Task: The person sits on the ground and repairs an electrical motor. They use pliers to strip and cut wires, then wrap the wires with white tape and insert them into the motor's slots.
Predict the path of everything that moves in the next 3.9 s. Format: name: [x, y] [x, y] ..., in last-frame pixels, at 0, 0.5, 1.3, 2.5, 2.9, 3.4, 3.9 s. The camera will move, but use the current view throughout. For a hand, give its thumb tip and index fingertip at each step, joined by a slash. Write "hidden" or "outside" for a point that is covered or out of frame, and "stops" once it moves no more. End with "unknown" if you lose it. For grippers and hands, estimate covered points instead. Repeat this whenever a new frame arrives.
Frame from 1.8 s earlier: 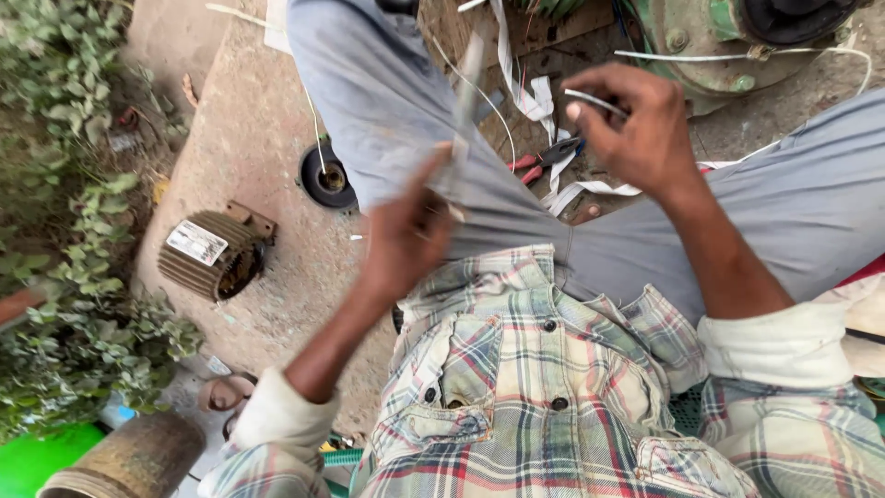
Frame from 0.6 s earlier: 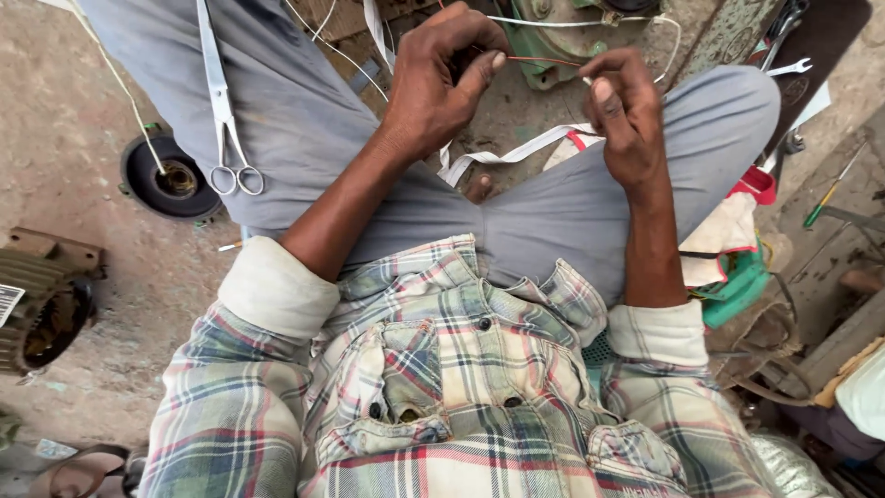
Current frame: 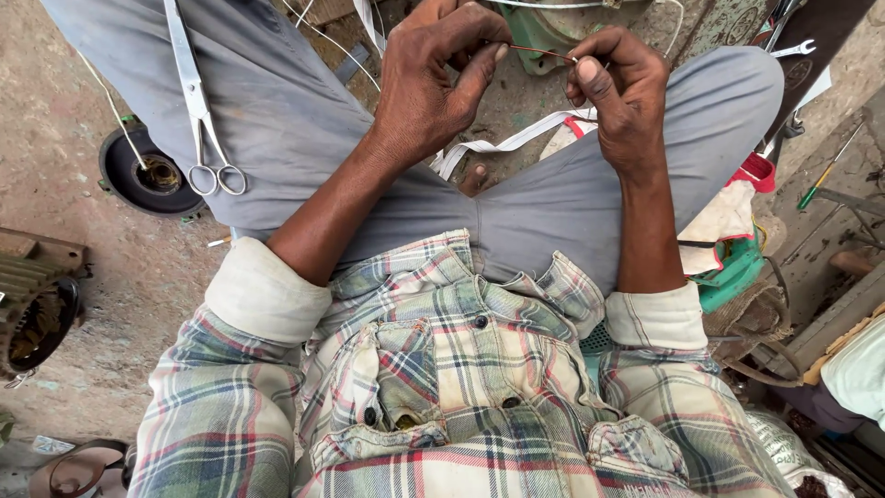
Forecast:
white insulation sleeve: [577, 61] [580, 61] [576, 63] [576, 60] [563, 65] [553, 29] outside
left hand: [501, 48]/[503, 42] [504, 47]/[505, 41] [502, 52]/[504, 46] [500, 49]/[504, 41] [506, 53]/[508, 45] [504, 36]/outside outside
right hand: [583, 62]/[574, 60] [589, 59]/[576, 63] [582, 60]/[571, 65] [585, 59]/[573, 64] [570, 61]/[562, 71] [551, 14]/[559, 15] [557, 14]/[562, 2]

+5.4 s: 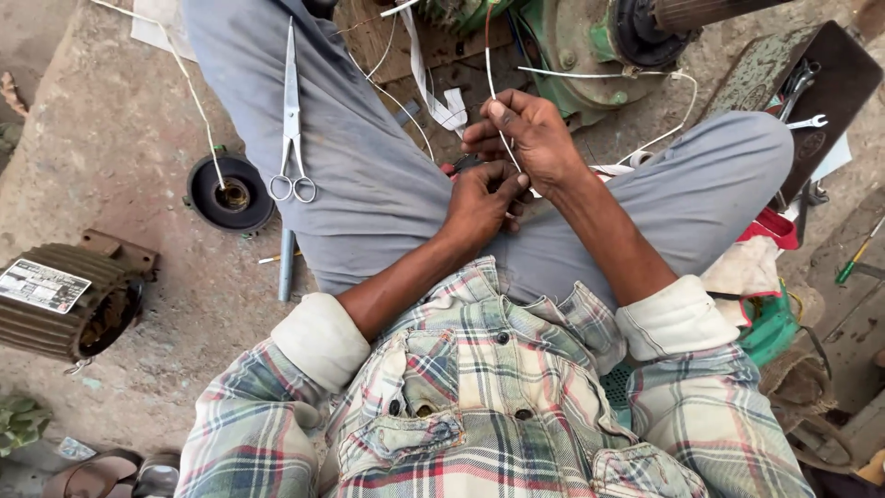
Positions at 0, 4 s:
right hand: [493, 104]/[485, 114] [552, 78]/[542, 69]

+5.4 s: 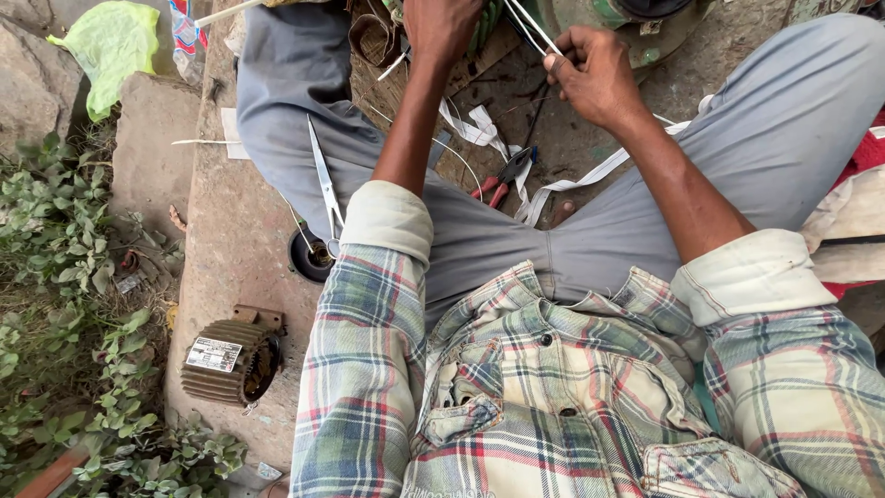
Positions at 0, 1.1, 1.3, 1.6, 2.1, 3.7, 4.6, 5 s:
steel scissors: [329, 198] [329, 198] [329, 198] [336, 197] [321, 210] [317, 210] [323, 213] [323, 213]
white insulation sleeve: [532, 28] [563, 54] [542, 61] [509, 72] [444, 95] hidden [793, 44] [831, 76]
right hand: [551, 56]/[554, 55] [588, 61]/[586, 76] [605, 54]/[605, 68] [576, 69]/[574, 79] [496, 111]/[496, 115] [624, 45]/[631, 44] [764, 86]/[757, 91] [758, 98]/[753, 90]

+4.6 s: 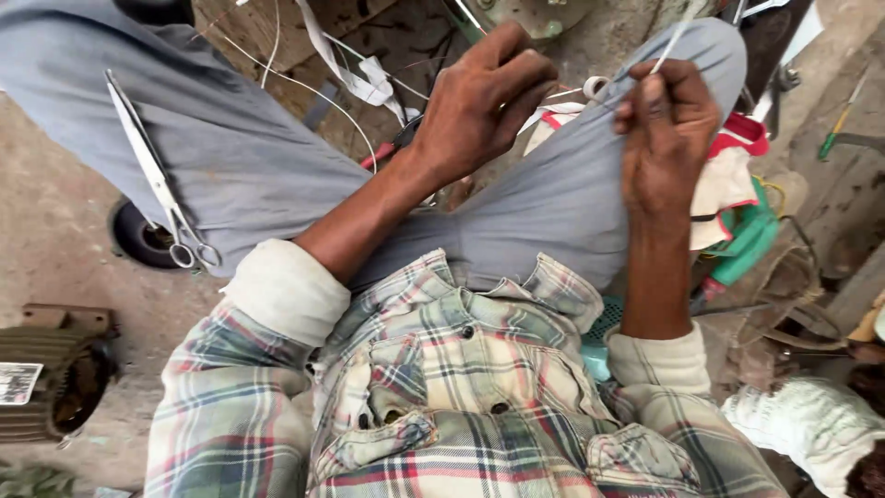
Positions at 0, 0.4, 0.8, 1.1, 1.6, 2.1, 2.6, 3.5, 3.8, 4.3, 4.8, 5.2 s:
white insulation sleeve: [673, 41] [703, 80] [706, 78] [701, 90] [675, 82] [635, 17] [584, 23] [471, 2] outside outside outside outside
thin copper lead wire: hidden [584, 76] [585, 75] [586, 70] [556, 66] outside [526, 22] [553, 61] hidden hidden hidden hidden
left hand: [542, 91]/[540, 77] [550, 78]/[532, 70] [552, 78]/[530, 72] [550, 76]/[530, 72] [535, 69]/[542, 37] outside outside [576, 97]/[610, 56] [585, 119]/[602, 97] [588, 123]/[594, 105] [504, 135]/[490, 111] [383, 23]/outside
right hand: [648, 79]/[640, 83] [645, 91]/[641, 82] [646, 84]/[642, 74] [646, 80]/[637, 70] [599, 75]/[600, 62] [529, 16]/outside outside/[508, 2] [532, 42]/[543, 19] [485, 35]/[488, 6] [469, 3]/outside outside outside

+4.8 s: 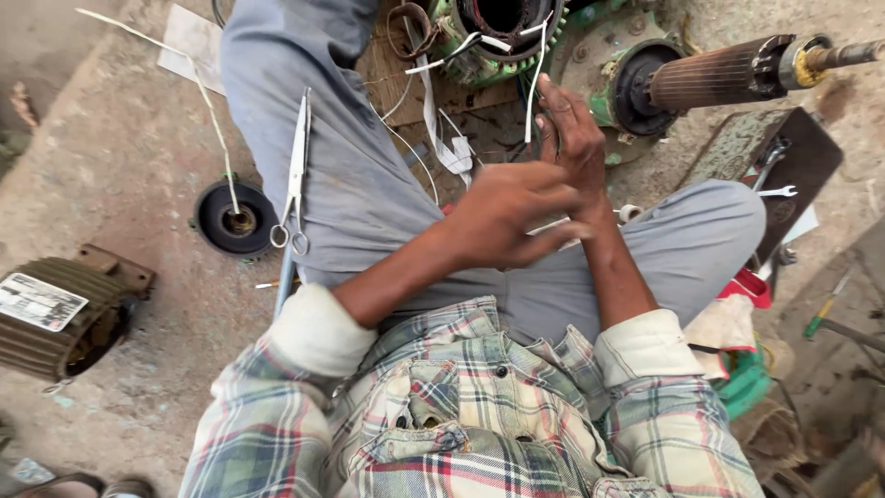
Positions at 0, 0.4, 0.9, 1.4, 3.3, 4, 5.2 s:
green motor stator: [498, 28] [497, 20] [496, 19] [495, 18] [451, 66] stops
white insulation sleeve: [535, 80] [535, 80] [487, 48] [482, 37] [482, 37] hidden hidden
left hand: [574, 230]/[567, 210] [501, 126]/[488, 101] [490, 65]/[485, 54] [431, 71]/[435, 47] [393, 116]/[383, 74] [257, 202]/[247, 174] [348, 194]/[341, 179]
right hand: [542, 115]/[543, 76] [532, 42]/[527, 21] [532, 32]/[532, 23] [531, 23]/[539, 26] unknown

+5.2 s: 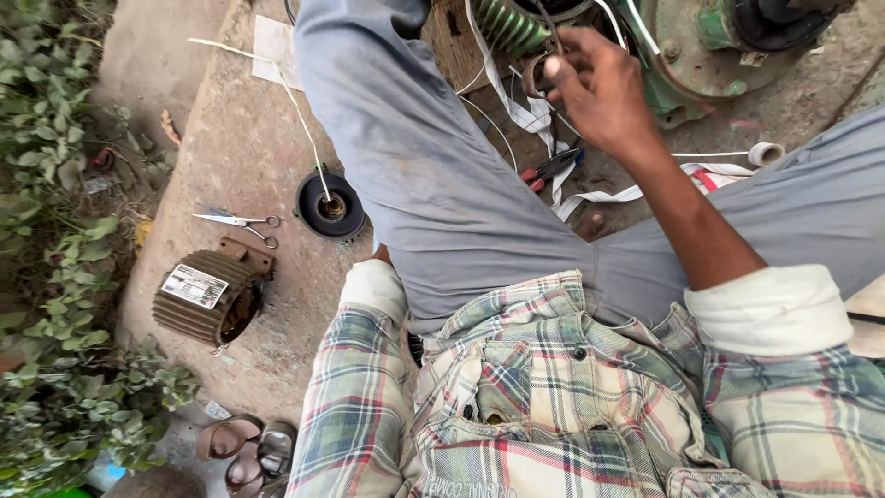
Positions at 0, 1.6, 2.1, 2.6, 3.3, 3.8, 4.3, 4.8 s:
flat grey metal blade: hidden hidden [383, 83] [430, 87] [515, 22] [499, 24] stops
left hand: [432, 168]/[424, 153] [357, 182]/[353, 175] [401, 117]/[396, 114] [437, 111]/[439, 115] [495, 70]/[506, 5] [485, 63]/[485, 3] stops

